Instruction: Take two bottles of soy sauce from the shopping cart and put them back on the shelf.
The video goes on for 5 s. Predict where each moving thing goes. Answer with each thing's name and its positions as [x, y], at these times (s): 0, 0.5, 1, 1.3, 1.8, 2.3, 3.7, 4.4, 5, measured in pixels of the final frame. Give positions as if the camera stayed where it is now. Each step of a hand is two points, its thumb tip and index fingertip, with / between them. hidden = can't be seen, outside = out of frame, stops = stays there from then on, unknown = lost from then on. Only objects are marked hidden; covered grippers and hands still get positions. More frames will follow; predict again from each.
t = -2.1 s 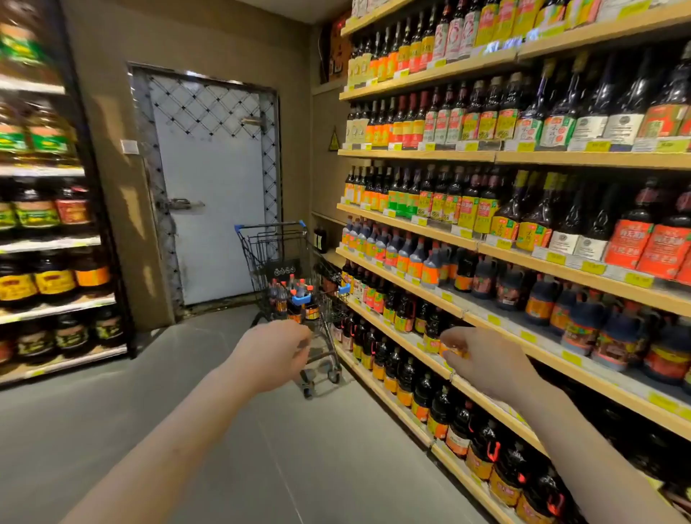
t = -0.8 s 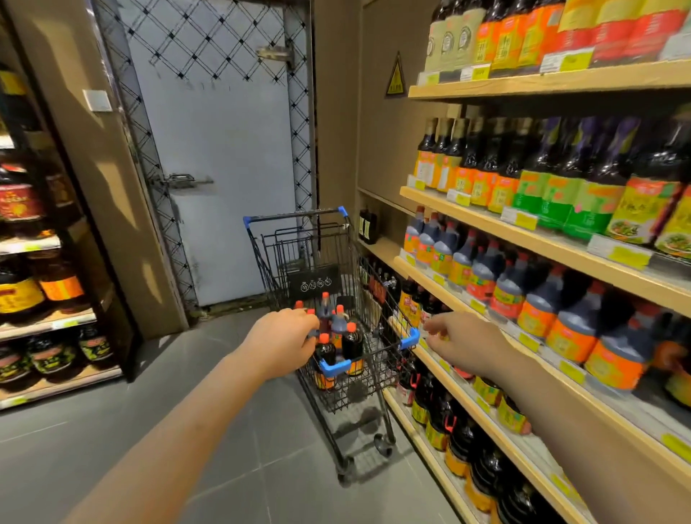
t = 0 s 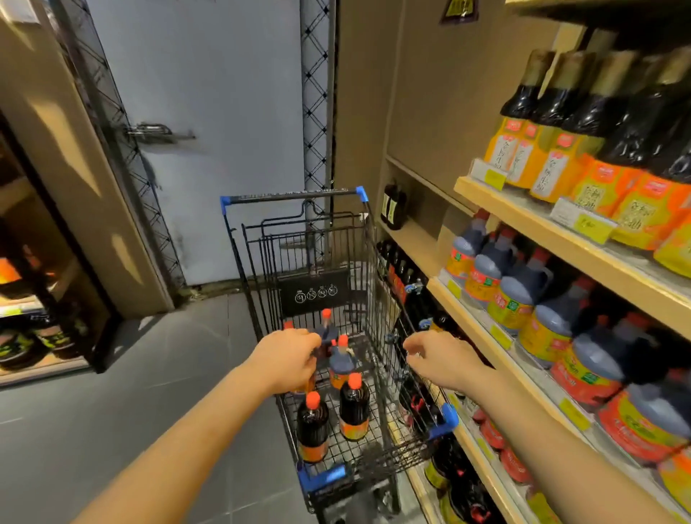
dark soy sauce bottle with orange label: [313, 429] [313, 429] [313, 429] [316, 426] [321, 421] [326, 414] [356, 304] [463, 406] outside
dark soy sauce bottle with orange label: [354, 408] [354, 408] [354, 408] [354, 408] [355, 405] [354, 405] [438, 329] outside hidden
left hand: [312, 352]/[313, 345] [334, 390]/[320, 360] [336, 413]/[303, 407] [332, 420]/[300, 409] [335, 419]/[312, 399] [339, 414]/[322, 392] [372, 276]/[359, 269] [491, 372]/[496, 366] outside
right hand: [407, 352]/[401, 342] [391, 373]/[386, 356] [371, 408]/[369, 369] [366, 407]/[358, 365] [356, 411]/[352, 368] [354, 414]/[347, 381] [447, 307]/[441, 292] [620, 522]/[639, 480] unknown

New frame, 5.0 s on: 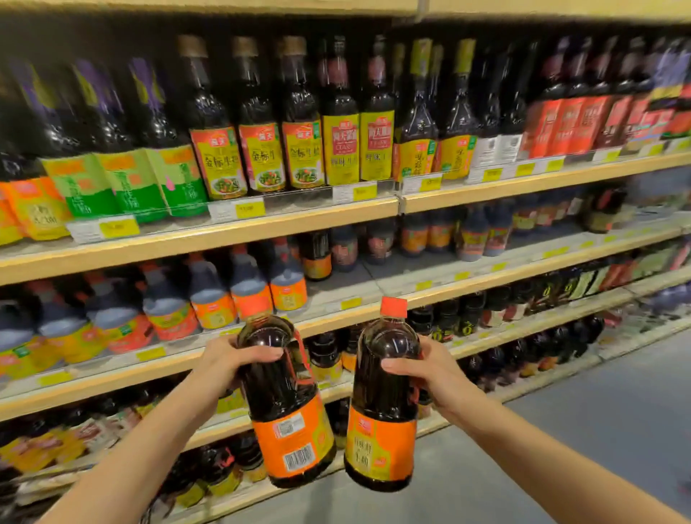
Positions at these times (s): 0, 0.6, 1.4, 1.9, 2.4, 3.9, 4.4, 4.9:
dark soy sauce bottle with orange label: [283, 395] [417, 375] [381, 309] [356, 311] [343, 318] [336, 320] stops
dark soy sauce bottle with orange label: [384, 398] [516, 373] [445, 286] [378, 257] [342, 257] [331, 261] [328, 261] [324, 261]
left hand: [283, 363]/[276, 348] [422, 341]/[398, 334] [384, 286]/[369, 287] [357, 292]/[340, 293] [340, 299]/[326, 297] [334, 303]/[321, 300] stops
right hand: [380, 370]/[376, 346] [514, 349]/[497, 331] [446, 272]/[439, 268] [377, 236]/[379, 235] [334, 237]/[339, 226] [326, 261]/[323, 236] [317, 254]/[317, 241] [311, 258]/[321, 234]

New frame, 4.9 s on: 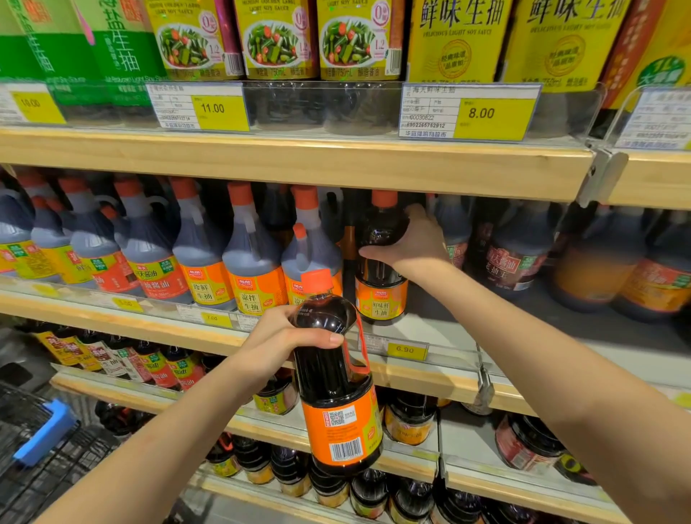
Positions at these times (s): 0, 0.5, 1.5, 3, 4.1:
dark soy sauce bottle with orange label: [336, 380] [336, 375] [344, 384] [432, 272] [434, 273]
left hand: [341, 344]/[338, 329] [341, 337]/[339, 322] [356, 331]/[353, 312] [375, 313]/[367, 280] [379, 295]/[356, 275]
right hand: [361, 247]/[399, 213] [372, 254]/[383, 214] [335, 389]/[339, 330] [423, 281]/[438, 242] [424, 285]/[441, 255]

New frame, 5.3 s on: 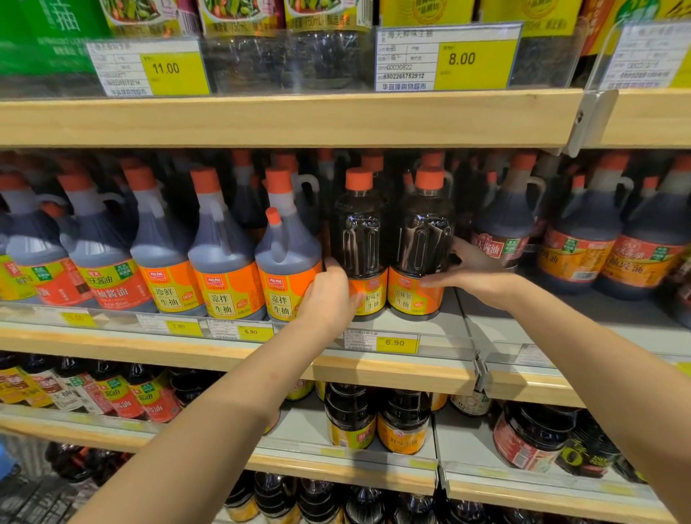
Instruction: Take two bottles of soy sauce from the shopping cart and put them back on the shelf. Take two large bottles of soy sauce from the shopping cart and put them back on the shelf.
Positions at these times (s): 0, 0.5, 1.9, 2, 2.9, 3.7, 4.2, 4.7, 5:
left hand: [361, 290]/[336, 265] [361, 290]/[339, 266] outside unknown
right hand: [418, 285]/[417, 240] [422, 287]/[419, 244] [87, 339]/[161, 288] unknown

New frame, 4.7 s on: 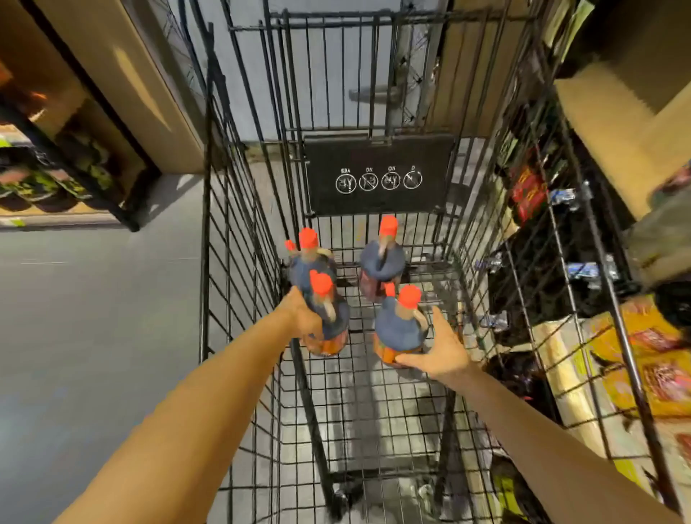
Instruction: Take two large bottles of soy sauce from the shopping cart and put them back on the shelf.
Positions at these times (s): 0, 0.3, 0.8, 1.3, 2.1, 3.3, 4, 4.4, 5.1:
soy sauce jug with handle and orange label: [325, 318] [325, 318] [354, 334] [358, 330] [396, 186] hidden hidden hidden hidden
soy sauce jug with handle and orange label: [399, 327] [399, 327] [404, 325] [410, 328] [610, 239] hidden hidden hidden hidden
left hand: [327, 316]/[322, 303] [328, 341]/[314, 296] [351, 369]/[339, 317] [363, 359]/[356, 315] [445, 138]/[406, 144] unknown
right hand: [385, 358]/[426, 306] [384, 357]/[420, 299] [387, 357]/[400, 308] [400, 357]/[408, 314] [673, 249]/[548, 177] unknown

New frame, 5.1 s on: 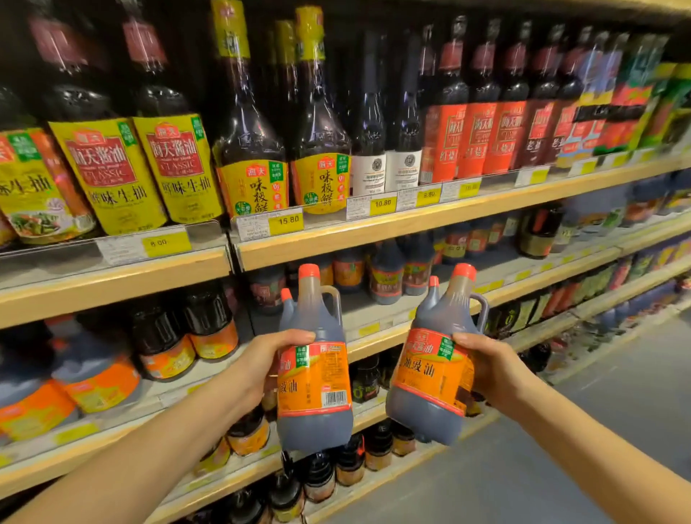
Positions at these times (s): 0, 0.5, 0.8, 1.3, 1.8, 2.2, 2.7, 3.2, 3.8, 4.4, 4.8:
soy sauce jug with handle and orange label: [313, 367] [316, 337] [307, 330] [293, 327] [294, 327] [297, 327] [299, 323] [301, 317] [307, 284] [312, 283] [312, 283]
soy sauce jug with handle and orange label: [437, 363] [401, 313] [374, 288] [351, 281] [352, 278] stops
left hand: [318, 338]/[317, 342] [322, 322]/[315, 319] [309, 314]/[301, 313] [288, 307]/[287, 310] [291, 311]/[286, 312] [290, 307]/[290, 310] [298, 306]/[292, 306] [292, 298]/[294, 301] [310, 273]/[299, 270] [323, 286]/[300, 269] [323, 305]/[307, 275]
right hand: [457, 355]/[426, 340] [416, 308]/[397, 298] [380, 291]/[378, 271] [347, 291]/[355, 267] [341, 284]/[361, 266] [342, 282]/[370, 262] [346, 284]/[375, 251] [347, 288]/[371, 262] [363, 275]/[369, 257] [363, 282]/[367, 265] [357, 283]/[366, 259]

